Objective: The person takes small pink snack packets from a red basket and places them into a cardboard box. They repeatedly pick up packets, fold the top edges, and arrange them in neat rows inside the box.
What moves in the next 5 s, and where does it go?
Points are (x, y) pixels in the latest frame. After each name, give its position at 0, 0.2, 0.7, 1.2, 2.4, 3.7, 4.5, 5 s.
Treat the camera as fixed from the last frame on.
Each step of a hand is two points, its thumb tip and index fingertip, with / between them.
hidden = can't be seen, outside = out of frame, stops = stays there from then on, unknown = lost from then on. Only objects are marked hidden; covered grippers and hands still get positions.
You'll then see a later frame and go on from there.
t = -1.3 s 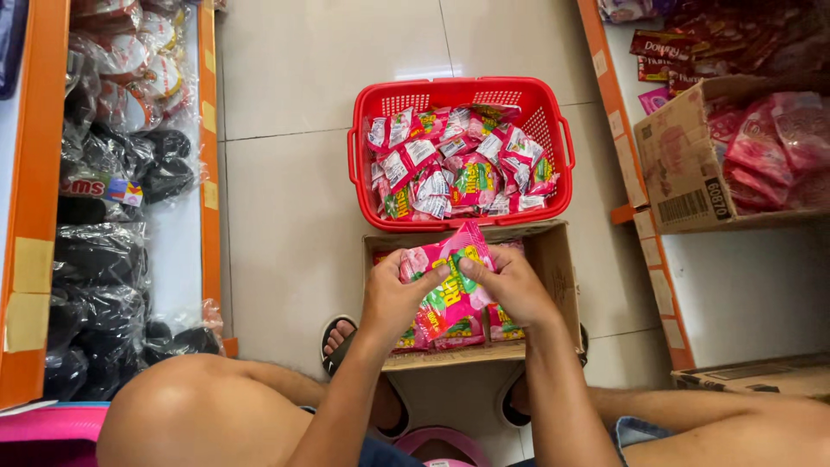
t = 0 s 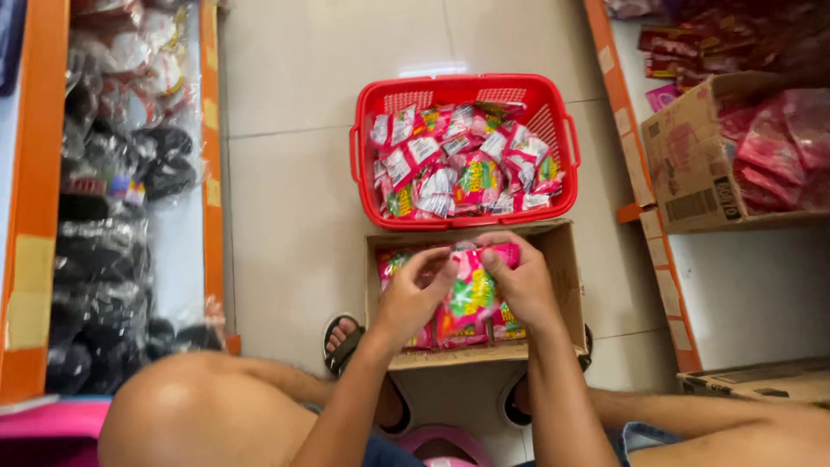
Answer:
pink Rinso packet: (469, 285) (452, 281) (454, 269) (452, 254) (462, 264) (488, 285) (511, 317) (509, 309)
left hand: (463, 266)/(450, 253) (459, 276)/(444, 280) (466, 280)/(446, 281) (458, 284)/(444, 283) (440, 267)/(438, 266) (430, 266)/(429, 244) (430, 271)/(434, 257) (437, 265)/(440, 253)
right hand: (474, 255)/(473, 242) (465, 263)/(459, 244) (479, 257)/(475, 273) (463, 271)/(470, 264) (469, 261)/(471, 281) (497, 279)/(501, 267) (537, 305)/(540, 297) (496, 334)/(499, 313)

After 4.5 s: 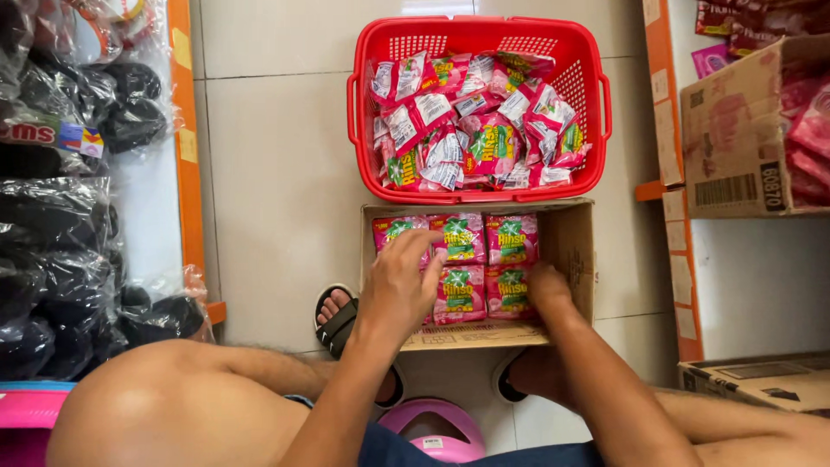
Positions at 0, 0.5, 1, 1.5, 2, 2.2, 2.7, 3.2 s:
left hand: (438, 257)/(443, 240) (447, 250)/(450, 235) (441, 251)/(442, 235) (457, 292)/(458, 274) (486, 448)/(492, 402) outside/(484, 443) (414, 253)/(397, 223) (392, 249)/(377, 233)
right hand: (539, 280)/(543, 273) (498, 314)/(502, 291) (495, 308)/(506, 310) (444, 347)/(450, 319) (457, 351)/(464, 340) (460, 356)/(464, 345) (458, 367)/(462, 330) (429, 296)/(432, 294)

